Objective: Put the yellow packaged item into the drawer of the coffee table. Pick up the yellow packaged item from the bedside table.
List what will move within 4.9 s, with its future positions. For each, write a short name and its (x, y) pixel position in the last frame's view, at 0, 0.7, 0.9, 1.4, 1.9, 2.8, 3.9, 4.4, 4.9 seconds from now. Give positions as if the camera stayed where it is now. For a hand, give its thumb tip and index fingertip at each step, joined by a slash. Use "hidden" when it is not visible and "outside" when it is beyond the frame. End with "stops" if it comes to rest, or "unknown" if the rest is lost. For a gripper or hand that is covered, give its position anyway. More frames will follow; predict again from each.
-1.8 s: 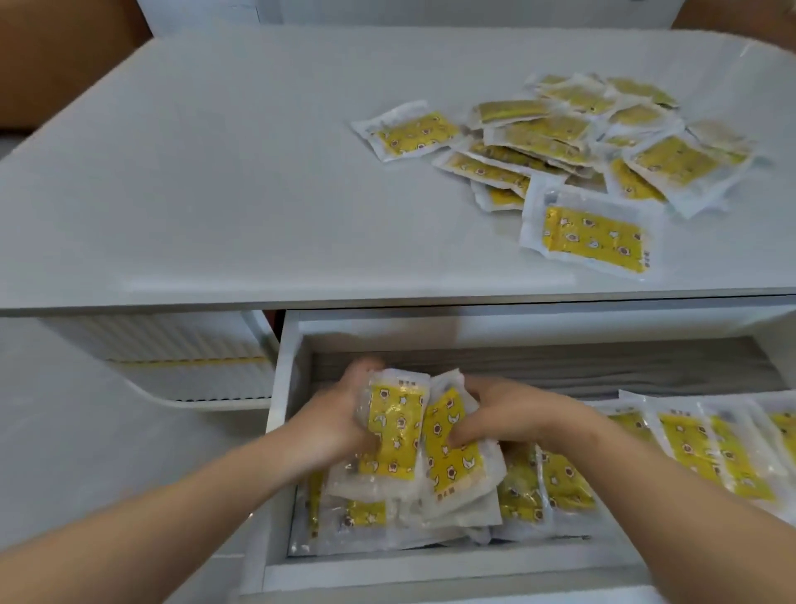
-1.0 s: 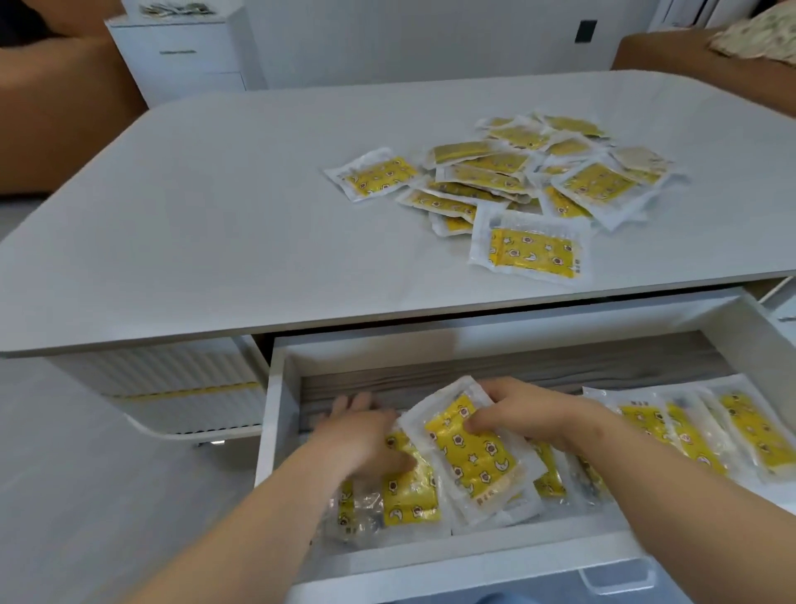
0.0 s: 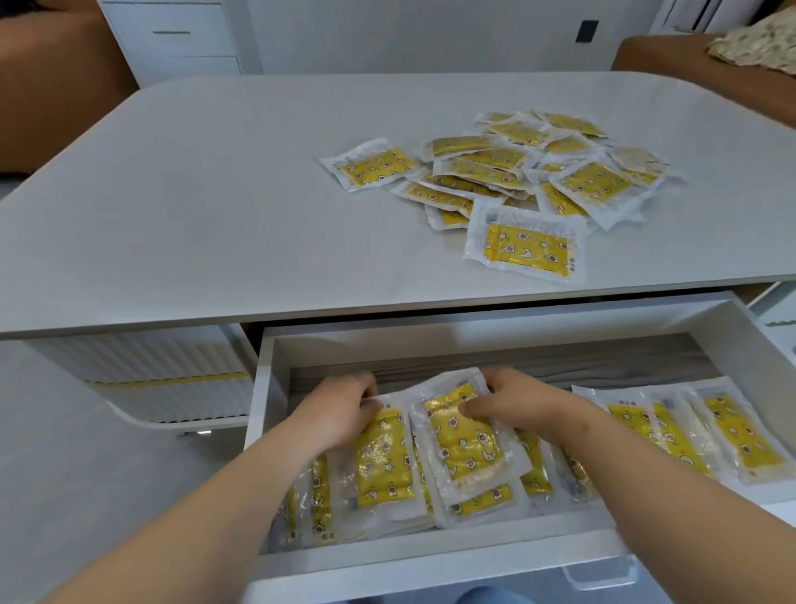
bunch of yellow packets: (383, 457) (423, 436) (496, 428) (542, 454) (549, 452) (549, 452) hidden hidden hidden
bunch of yellow packets: (464, 433) (541, 403) (573, 418) (608, 445) (607, 452) (614, 454) hidden hidden hidden
left hand: (382, 396)/(378, 398) (414, 369)/(428, 384) (467, 369)/(477, 378) (535, 456)/(527, 385) (534, 487)/(519, 384) (500, 489)/(495, 393) unknown
right hand: (456, 409)/(450, 401) (537, 383)/(526, 365) (573, 394)/(561, 377) (609, 402)/(599, 395) (601, 454)/(560, 375) (559, 420)/(565, 373) unknown

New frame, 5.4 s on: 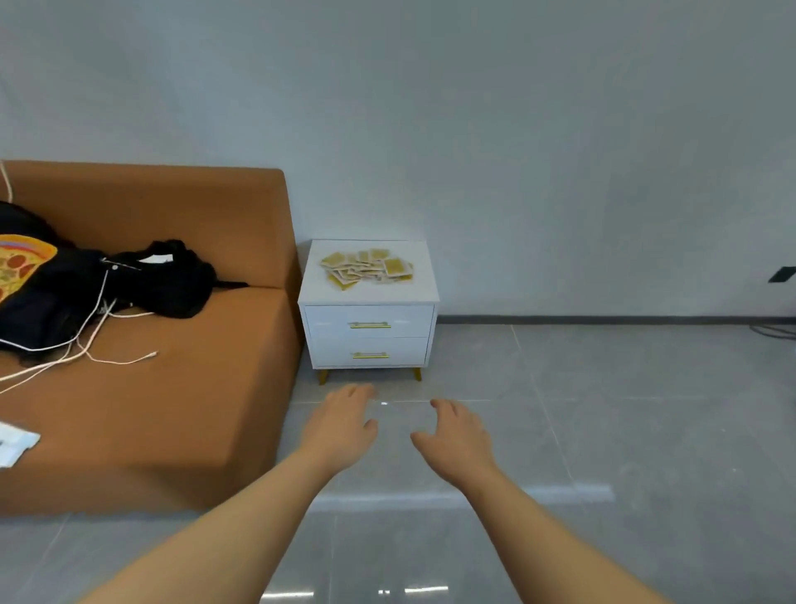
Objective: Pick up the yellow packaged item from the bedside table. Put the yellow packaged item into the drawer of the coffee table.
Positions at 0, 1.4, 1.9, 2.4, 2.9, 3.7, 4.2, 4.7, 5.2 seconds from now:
bunch of yellow packets: hidden (333, 242) (338, 252) (336, 234) (349, 255) (344, 204) (360, 207) (480, 315) outside
bunch of yellow packets: hidden (388, 253) (392, 270) (377, 243) (377, 251) (387, 211) (421, 221) (562, 353) outside
left hand: (371, 413)/(374, 382) (333, 249)/(334, 252) (346, 258)/(326, 257) (340, 238)/(338, 239) (354, 259)/(342, 255) (346, 207)/(347, 201) (361, 205)/(364, 202) (477, 320)/(482, 306) outside
right hand: (416, 427)/(431, 396) (391, 247)/(395, 253) (380, 267)/(398, 267) (371, 239)/(374, 241) (371, 246)/(377, 247) (385, 205)/(388, 201) (424, 213)/(425, 208) (561, 353)/(568, 336) outside

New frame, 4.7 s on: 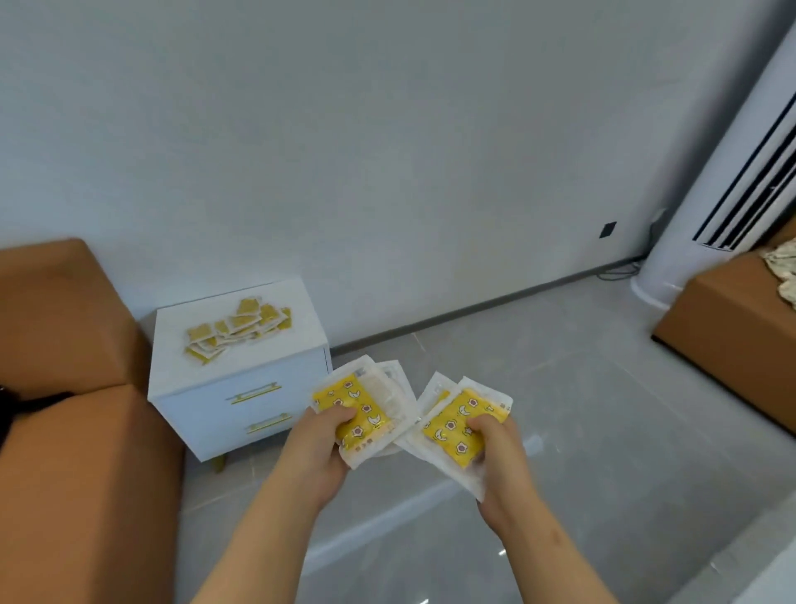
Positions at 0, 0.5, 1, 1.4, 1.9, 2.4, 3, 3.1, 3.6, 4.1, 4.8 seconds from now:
bunch of yellow packets: (357, 407) outside hidden hidden hidden hidden outside outside outside outside outside
bunch of yellow packets: (461, 426) outside hidden hidden hidden hidden outside outside outside outside outside
left hand: (357, 411)/(358, 390) outside unknown
right hand: (461, 422)/(463, 401) outside unknown

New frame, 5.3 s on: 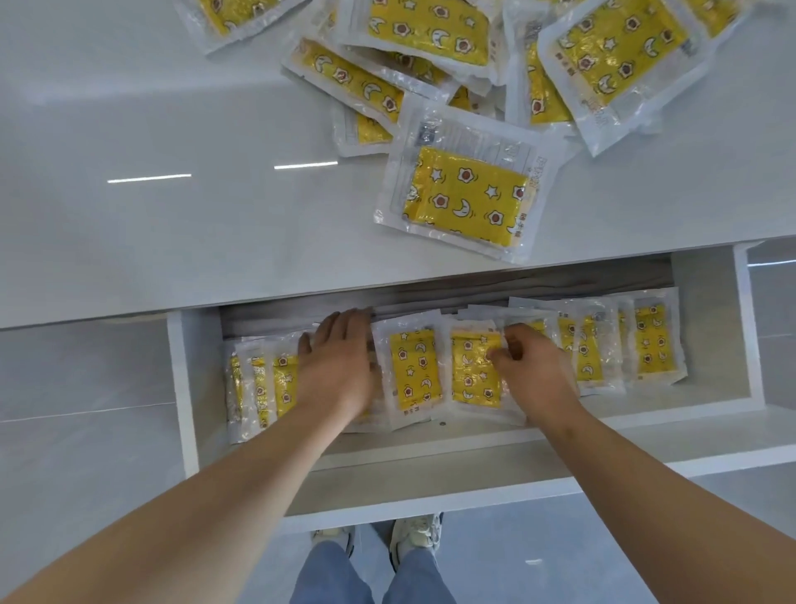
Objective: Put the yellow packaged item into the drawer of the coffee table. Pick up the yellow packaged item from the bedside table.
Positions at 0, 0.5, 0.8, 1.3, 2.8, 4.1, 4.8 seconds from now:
bunch of yellow packets: (478, 367) (466, 363) (462, 365) (462, 365) hidden hidden hidden
left hand: (370, 348)/(368, 301) (418, 373)/(427, 310) (417, 391)/(411, 307) (409, 392)/(408, 313) unknown
right hand: (494, 344)/(496, 349) (463, 379)/(455, 298) (453, 362)/(456, 292) (449, 363)/(470, 297) unknown

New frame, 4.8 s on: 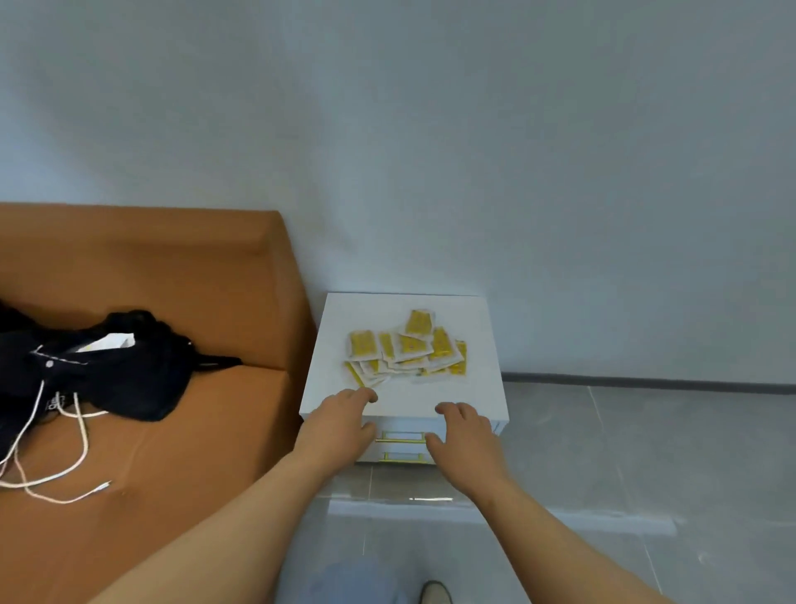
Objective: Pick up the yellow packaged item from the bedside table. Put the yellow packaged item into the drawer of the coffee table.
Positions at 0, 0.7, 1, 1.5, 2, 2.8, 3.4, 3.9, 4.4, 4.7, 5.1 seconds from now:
bunch of yellow packets: (363, 344) (363, 344) (360, 342) (360, 327) (372, 310) (376, 271) (370, 273) (397, 236) (583, 338) outside hidden
bunch of yellow packets: hidden (437, 325) (437, 334) (434, 329) (444, 322) (452, 281) (435, 291) (461, 253) (693, 469) hidden hidden
left hand: (369, 414)/(374, 387) (364, 331)/(344, 334) (376, 342)/(342, 351) (367, 332)/(366, 329) (376, 314)/(371, 305) (371, 266)/(369, 259) (372, 269)/(366, 259) (391, 233)/(390, 228) (570, 337)/(580, 327) outside unknown
right hand: (428, 426)/(433, 399) (431, 334)/(454, 331) (419, 338)/(451, 331) (428, 334)/(436, 336) (459, 318)/(457, 322) (474, 275)/(466, 280) (451, 282)/(450, 286) (475, 254)/(475, 254) (724, 494)/(728, 492) unknown

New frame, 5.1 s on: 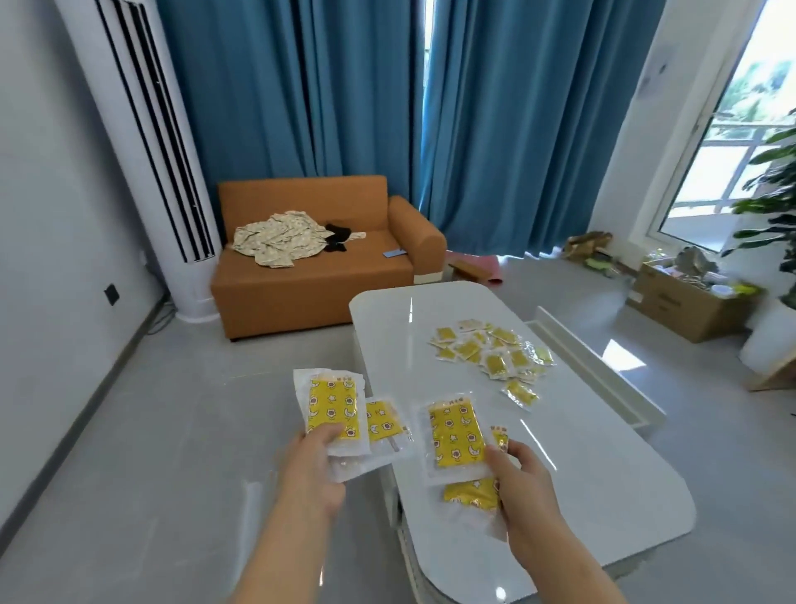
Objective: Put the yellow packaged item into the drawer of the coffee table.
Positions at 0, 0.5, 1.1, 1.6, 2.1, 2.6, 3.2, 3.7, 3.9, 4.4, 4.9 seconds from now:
bunch of yellow packets: (347, 417) (553, 342) (719, 324) (697, 288) (647, 273) (607, 306) (590, 356) (553, 360) stops
bunch of yellow packets: (463, 450) (631, 379) outside (752, 291) (665, 275) (611, 295) (565, 335) (541, 342) stops
left hand: (339, 430)/(336, 418) (551, 353)/(548, 342) (721, 331)/(716, 320) (703, 290)/(690, 286) (652, 276)/(648, 272) (613, 304)/(605, 308) (591, 356)/(591, 358) (553, 359)/(548, 364) (547, 356)/(542, 360) stops
right hand: (481, 448)/(475, 444) (645, 380)/(641, 377) outside (758, 289)/(762, 284) (667, 271)/(664, 270) (613, 289)/(598, 287) (566, 328)/(550, 329) (540, 339)/(536, 341) (541, 339)/(538, 342) (524, 338)/(517, 339) (537, 351)/(524, 353)

